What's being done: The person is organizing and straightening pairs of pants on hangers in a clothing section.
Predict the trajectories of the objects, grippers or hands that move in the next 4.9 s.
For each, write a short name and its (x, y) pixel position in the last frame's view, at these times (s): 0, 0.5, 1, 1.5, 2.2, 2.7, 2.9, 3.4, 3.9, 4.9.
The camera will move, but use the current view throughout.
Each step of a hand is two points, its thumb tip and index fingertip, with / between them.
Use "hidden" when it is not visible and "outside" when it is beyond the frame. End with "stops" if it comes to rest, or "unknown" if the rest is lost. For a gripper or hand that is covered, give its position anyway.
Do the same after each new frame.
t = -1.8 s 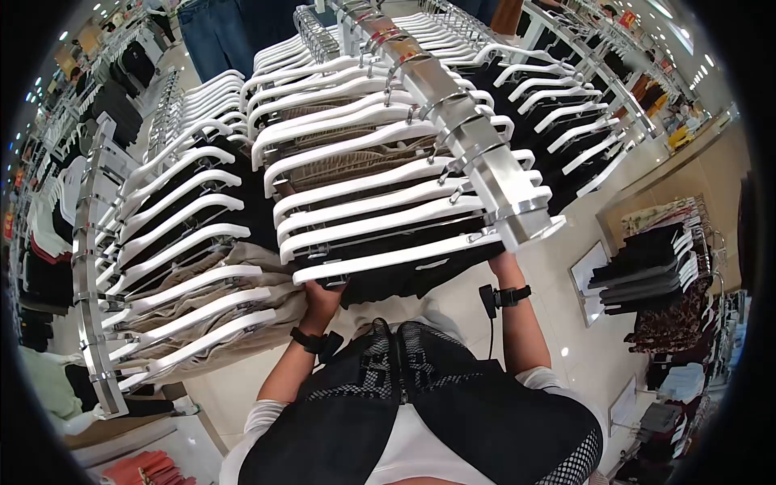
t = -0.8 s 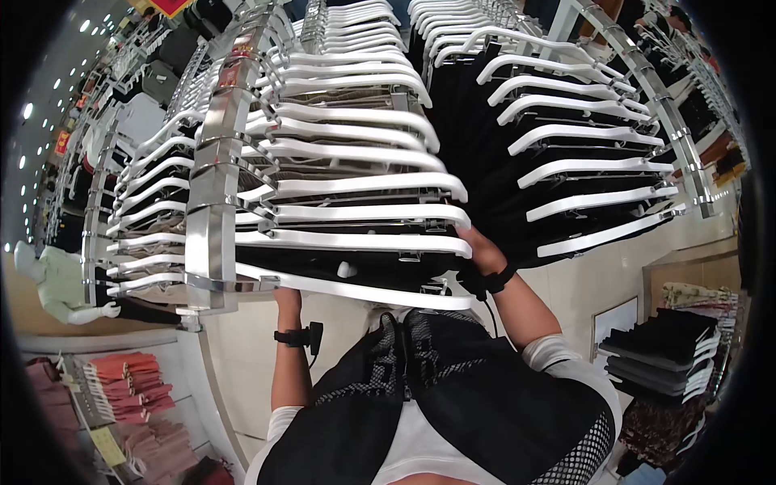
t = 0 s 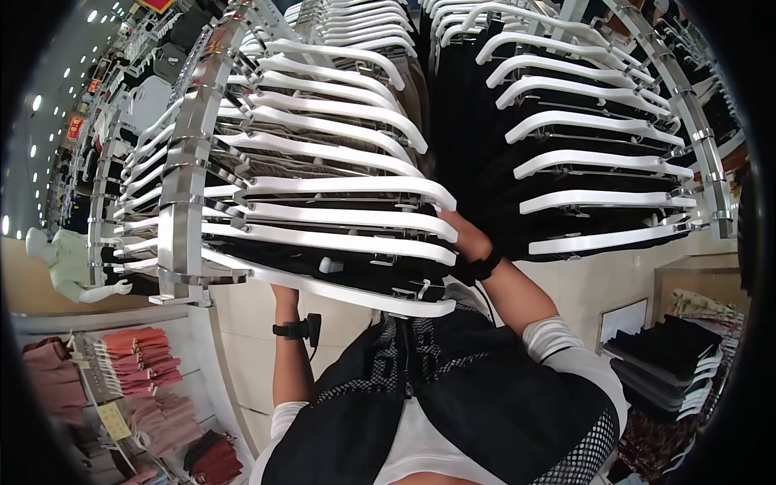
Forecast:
black pants on white clip hanger: (339, 295) (336, 306) (334, 310) (335, 310) (349, 288) (358, 266) (351, 266) (341, 279) (343, 281) (359, 265)
left hand: (286, 258)/(283, 248) (272, 255)/(283, 243) (281, 265)/(288, 254) (286, 262)/(289, 252) (293, 255)/(290, 247) (288, 253)/(285, 244) (288, 264)/(283, 251) (282, 276)/(280, 255) (297, 284)/(284, 252) (318, 309)/(315, 300)
right hand: (423, 190)/(397, 170) (398, 211)/(384, 192) (406, 216)/(398, 193) (410, 217)/(409, 184) (436, 196)/(423, 193) (489, 205)/(466, 190) (466, 225)/(464, 210) (448, 296)/(453, 274) (439, 312)/(449, 292) (434, 267)/(438, 258)

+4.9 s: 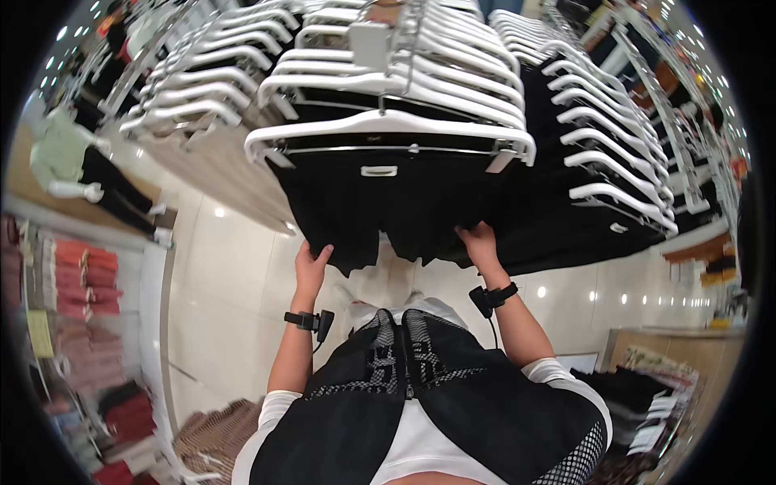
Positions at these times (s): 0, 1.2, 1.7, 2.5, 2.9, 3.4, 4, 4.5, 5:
black pants on white clip hanger: (386, 209) (384, 213) (378, 220) (369, 242) (385, 249) (371, 243) (371, 239) (387, 231) (402, 217)
left hand: (328, 243)/(325, 234) (302, 249)/(308, 246) (278, 235)/(302, 231) (327, 323)/(336, 319) (339, 357)/(343, 348) (286, 310)/(303, 300) (310, 279)/(327, 289) (330, 268)/(347, 279) (350, 265)/(366, 267)
right hand: (455, 229)/(458, 224) (420, 261)/(423, 253) (433, 314)/(427, 296) (403, 313)/(401, 293) (410, 291)/(392, 295) (440, 284)/(422, 277) (401, 318)/(383, 307) (449, 304)/(427, 294) (451, 280)/(435, 284)

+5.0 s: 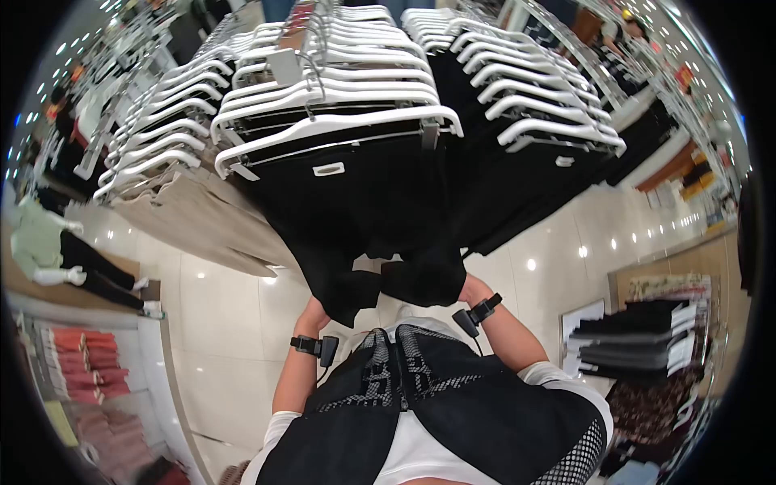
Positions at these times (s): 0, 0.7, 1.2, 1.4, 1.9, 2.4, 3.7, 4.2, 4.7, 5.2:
black pants on white clip hanger: (364, 218) (344, 225) (341, 217) (340, 224) (336, 227) (339, 219) (342, 223) (333, 229) (322, 228) (335, 224)
left hand: (329, 276)/(345, 274) (313, 294)/(325, 289) (277, 273)/(290, 274) (274, 281)/(283, 286) (273, 273)/(281, 278) (287, 262)/(298, 261) (270, 250)/(294, 243) (256, 260)/(276, 257) (275, 282)/(288, 270) (282, 267)/(293, 256)
right hand: (426, 262)/(413, 270) (389, 264)/(383, 272) (347, 259)/(343, 260) (327, 279)/(325, 281) (315, 277)/(311, 276) (332, 281)/(327, 281) unknown

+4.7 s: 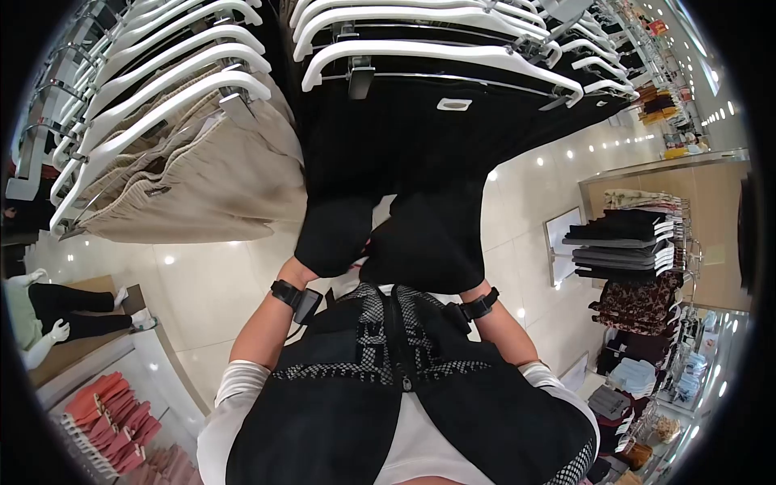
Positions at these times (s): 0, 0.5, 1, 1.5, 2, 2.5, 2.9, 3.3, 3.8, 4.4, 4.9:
black pants on white clip hanger: (406, 166) (416, 160) (436, 168) (435, 170) (424, 172) (412, 163) (423, 161) (435, 148) (421, 159) (402, 156) (403, 162)
left hand: (357, 244)/(367, 224) (366, 223)/(369, 206) (411, 260)/(418, 248) (398, 281)/(406, 257) (398, 258)/(389, 224) (349, 229)/(362, 220) (359, 208)/(387, 205) (387, 209)/(413, 194) (384, 258)/(400, 235) (328, 229)/(354, 214) (330, 188)/(361, 192)

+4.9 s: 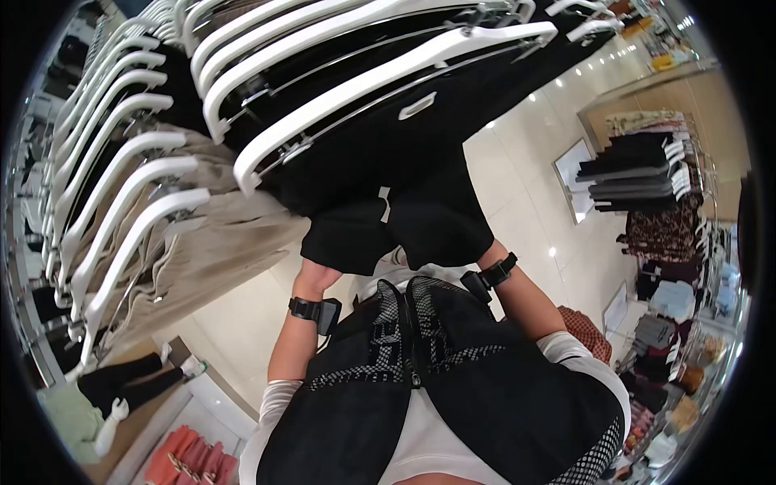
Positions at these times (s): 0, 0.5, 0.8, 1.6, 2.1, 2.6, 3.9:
black pants on white clip hanger: (388, 170) (398, 159) (411, 151) (407, 163) (384, 166) (387, 162) (396, 161)
left hand: (321, 221)/(354, 214) (351, 208)/(383, 199) (392, 207)/(416, 190) (406, 287)/(409, 257) (319, 272)/(336, 242) (324, 248)/(354, 229) (391, 260)/(397, 234)

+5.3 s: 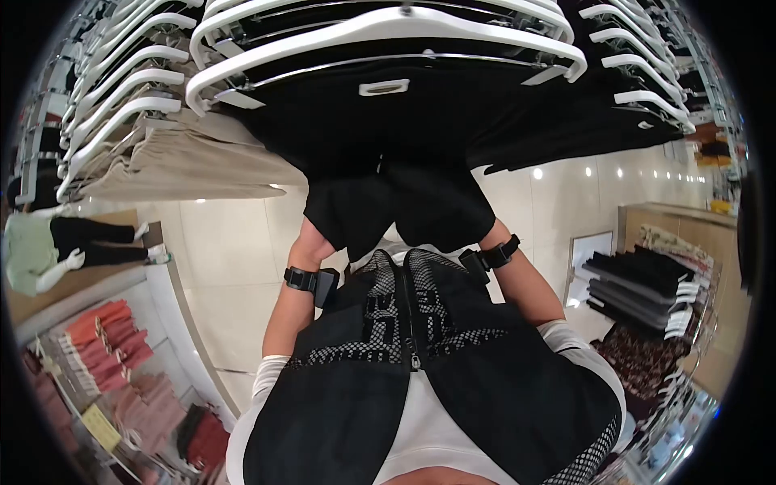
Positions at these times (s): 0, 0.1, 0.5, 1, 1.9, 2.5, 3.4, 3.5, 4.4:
black pants on white clip hanger: (388, 143) (400, 140) (399, 149) (388, 147) (366, 143) (394, 161) (379, 152) (373, 139) (373, 139)
left hand: (323, 189)/(356, 184) (340, 192)/(377, 183) (348, 213)/(384, 197) (358, 240)/(356, 202) (325, 204)/(336, 187) (327, 225)/(349, 216) (265, 202)/(282, 185) (275, 188)/(282, 171) (290, 284)/(287, 287)
right hand: (425, 203)/(413, 175) (444, 203)/(429, 174) (455, 212)/(439, 185) (425, 214)/(413, 187) (392, 232)/(384, 202) (451, 172)/(430, 187) (501, 160)/(477, 153) (498, 158)/(483, 153) (456, 291)/(453, 297)

